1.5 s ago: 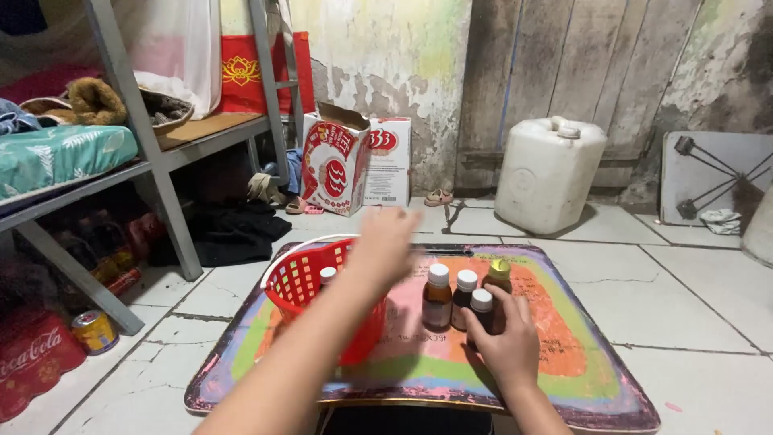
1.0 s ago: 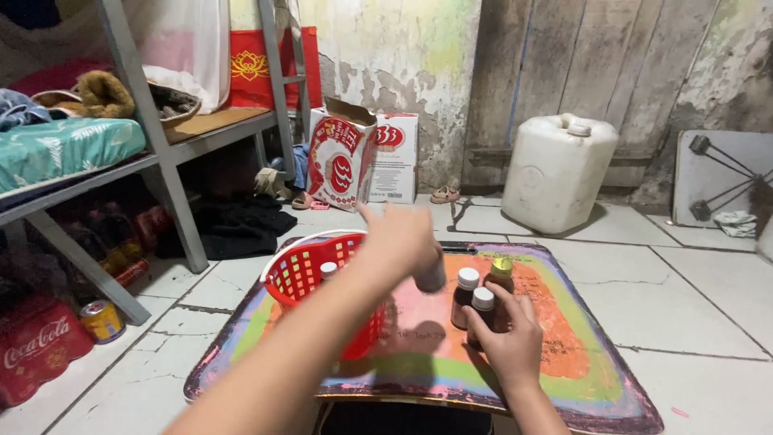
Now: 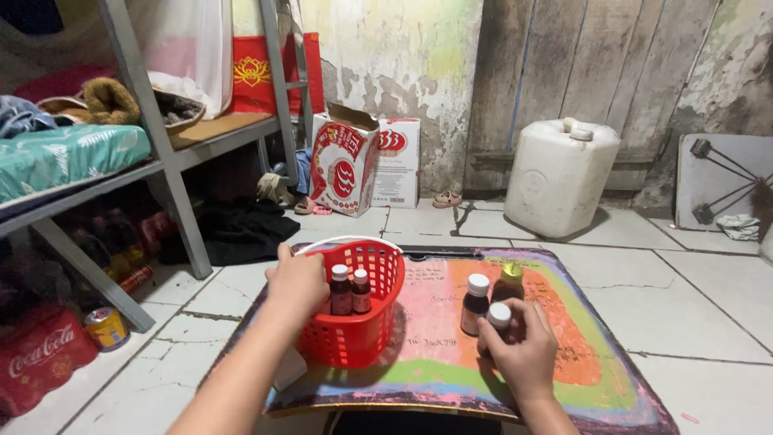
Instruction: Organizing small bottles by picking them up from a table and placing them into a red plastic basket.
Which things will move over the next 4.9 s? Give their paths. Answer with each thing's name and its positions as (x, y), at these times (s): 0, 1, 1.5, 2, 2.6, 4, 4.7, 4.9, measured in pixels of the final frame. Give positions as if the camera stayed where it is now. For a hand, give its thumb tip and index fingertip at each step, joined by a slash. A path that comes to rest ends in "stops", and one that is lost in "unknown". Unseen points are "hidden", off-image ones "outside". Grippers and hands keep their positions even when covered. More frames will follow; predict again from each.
medium dark bottle with white cap: (475, 304) (475, 304) (475, 304) (475, 304) hidden (335, 292) stops
small dark bottle with white cap: (495, 329) (359, 294) (375, 288) stops
brown bottle with gold cap: (508, 289) (508, 289) (508, 289) (510, 299) (523, 299) (373, 248) (344, 299) (343, 301)
left hand: (316, 282)/(317, 276) (322, 282)/(317, 270) (318, 278)/(315, 261) (377, 248)/(363, 219) (474, 299)/(476, 274) (337, 304)/(337, 281) (330, 298)/(337, 280) (331, 296)/(338, 281)
right hand: (484, 323)/(502, 309) (363, 297)/(369, 274) (493, 302)/(532, 269) (493, 314)/(508, 292) (507, 306)/(518, 294) (353, 258)/(377, 202) (353, 315)/(357, 297) (348, 314)/(352, 294)

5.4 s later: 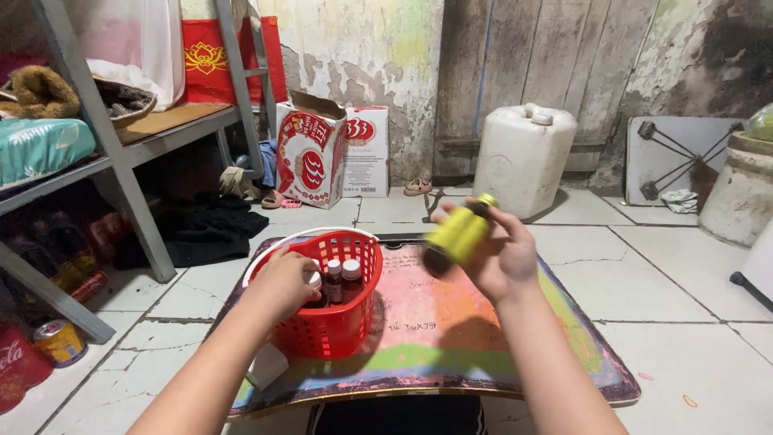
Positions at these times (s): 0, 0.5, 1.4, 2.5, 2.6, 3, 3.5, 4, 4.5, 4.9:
large amber bottle with white cap: (300, 280) (300, 280) (300, 280) (296, 294) (294, 292) (313, 241) (436, 296) (439, 309) (436, 313) (430, 287)
medium dark bottle with white cap: (314, 291) (316, 290) (431, 239) (462, 287) stops
brown bottle with gold cap: (458, 236) (490, 283) (482, 282) (485, 281) stops
left hand: (318, 294)/(316, 272) (318, 296)/(316, 275) (429, 230)/(420, 223) (290, 287)/(292, 266) (286, 281)/(289, 259) (295, 235)/(295, 234) (426, 270)/(428, 259) (437, 282)/(435, 260) (435, 299)/(437, 259) (386, 236)/(384, 205)
right hand: (490, 205)/(472, 196) (486, 260)/(489, 241) (474, 313)/(493, 266) (463, 313)/(483, 278) (463, 313)/(481, 280) (473, 312)/(484, 281) (474, 311)/(484, 280) (465, 309)/(483, 282) stops

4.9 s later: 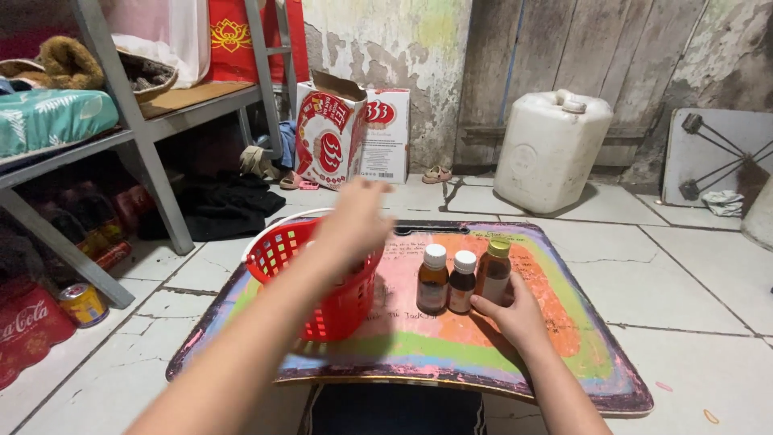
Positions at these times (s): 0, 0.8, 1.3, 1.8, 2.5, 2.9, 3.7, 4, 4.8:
small dark bottle with white cap: (351, 259) (351, 259) (349, 261) (477, 293) (477, 299) (477, 303) (480, 291) stops
small dark bottle with white cap: (317, 265) (320, 267) (318, 272) (316, 274) (310, 267) (438, 297) (450, 301) stops
tiny brown bottle with white cap: (334, 262) (334, 262) (334, 262) (334, 262) (334, 262) (334, 262) (334, 260) (334, 259) (420, 215)
left hand: (388, 221)/(388, 189) (312, 264)/(329, 246) (317, 260)/(321, 244) (310, 260)/(317, 250) (305, 245)/(307, 241) (435, 275)/(434, 275) (392, 225)/(377, 209) (331, 252)/(329, 225) (418, 205)/(408, 200)
right hand: (466, 302)/(488, 276) (392, 220)/(404, 187) (348, 262)/(348, 242) (478, 280)/(501, 255) (474, 294)/(485, 279) (495, 292)/(487, 276) (515, 286)/(516, 274) (512, 285)/(513, 281) (518, 282)/(507, 279)

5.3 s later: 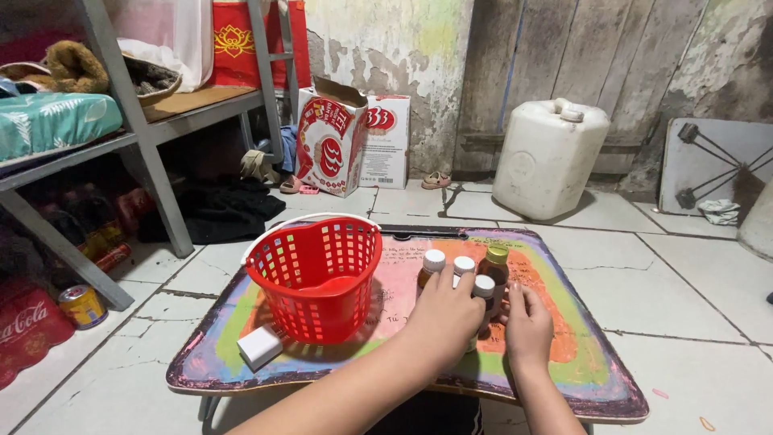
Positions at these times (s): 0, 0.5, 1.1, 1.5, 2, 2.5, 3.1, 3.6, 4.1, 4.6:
large amber bottle with white cap: (430, 272) (430, 272) (430, 272) (430, 272) (430, 272) (430, 272) (430, 272) (430, 272) (425, 289) (287, 269)
small dark bottle with white cap: hidden hidden (327, 267) (325, 278) (321, 279) (324, 283) (322, 279) (320, 275) stops
tiny brown bottle with white cap: (471, 340) (462, 336) (465, 328) (463, 326) (379, 252) (338, 275) (336, 257) stops
left hand: (467, 320)/(466, 312) (451, 303)/(454, 298) (325, 250)/(324, 246) (318, 258)/(317, 256) (321, 256)/(316, 251) (322, 252)/(318, 249) (335, 253)/(318, 253) (368, 233)/(362, 215) (425, 274)/(430, 256) (282, 250)/(294, 242)
right hand: (517, 289)/(504, 286) (471, 311)/(472, 304) (464, 314)/(467, 309) (464, 311)/(470, 307) (392, 226)/(400, 224) (337, 266)/(341, 262) (458, 266)/(456, 255) (466, 304)/(487, 278) (464, 304)/(483, 286) (465, 304)/(483, 286)

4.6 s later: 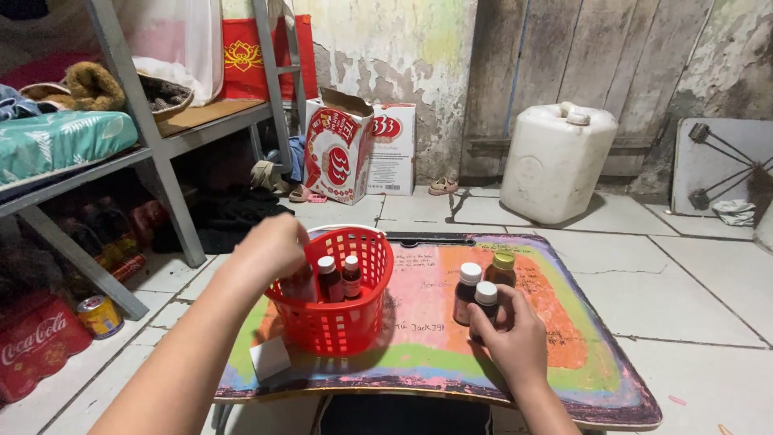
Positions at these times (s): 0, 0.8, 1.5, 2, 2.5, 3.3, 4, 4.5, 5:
medium dark bottle with white cap: (466, 292) (466, 292) (466, 292) (466, 292) (466, 292) (478, 273) (311, 279) (315, 285) (318, 283)
small dark bottle with white cap: (483, 311) (397, 267) hidden hidden (346, 283) stops
brown bottle with gold cap: (500, 274) (500, 274) (500, 274) (500, 274) (500, 274) (512, 284) (518, 292) (469, 278) (338, 262)
left hand: (293, 260)/(304, 252) (294, 268)/(309, 269) (303, 268)/(309, 260) (313, 274)/(310, 261) (314, 275)/(307, 256) (486, 307)/(484, 276) (314, 282)/(320, 271) (321, 287)/(327, 273) (319, 285)/(323, 268)
right hand: (474, 312)/(492, 294) (380, 265)/(400, 246) (346, 279)/(355, 261) (340, 275)/(352, 266) (400, 236)/(415, 204) (496, 307)/(511, 278) (501, 297)/(515, 288) (459, 256)/(481, 249) (331, 284)/(344, 241)

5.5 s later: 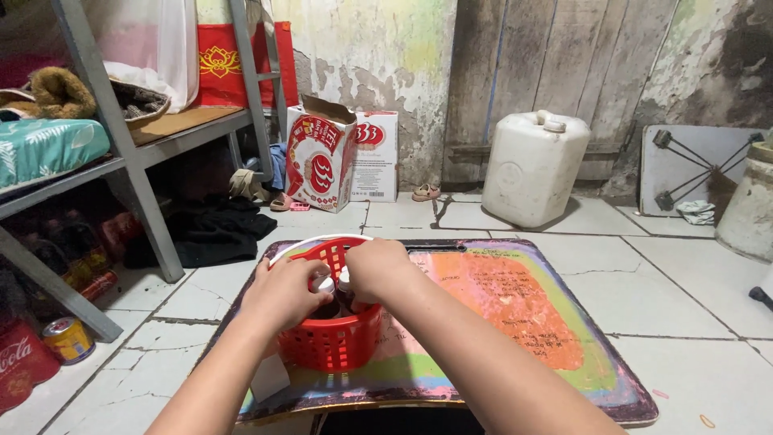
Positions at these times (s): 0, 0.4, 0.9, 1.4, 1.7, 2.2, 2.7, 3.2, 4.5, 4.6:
medium dark bottle with white cap: (324, 297) (326, 300) (326, 299) (327, 299) (328, 298) (327, 298) (326, 300) (441, 232) (464, 289) (464, 289)
brown bottle with gold cap: (353, 294) (386, 244) (503, 270) (497, 290) stops
left hand: (323, 296)/(324, 277) (337, 297)/(321, 283) (337, 297)/(319, 285) (338, 297)/(320, 285) (336, 300)/(319, 294) (336, 302)/(318, 290) (333, 303)/(315, 303) (450, 213)/(430, 210) (289, 290)/(298, 279) (290, 283)/(300, 283)
right hand: (364, 300)/(366, 282) (394, 248)/(410, 219) (496, 252)/(514, 240) (484, 272)/(514, 260) (460, 417)/(457, 406) (495, 348)/(520, 303) (485, 315)/(501, 286) (494, 321)/(497, 285) stops

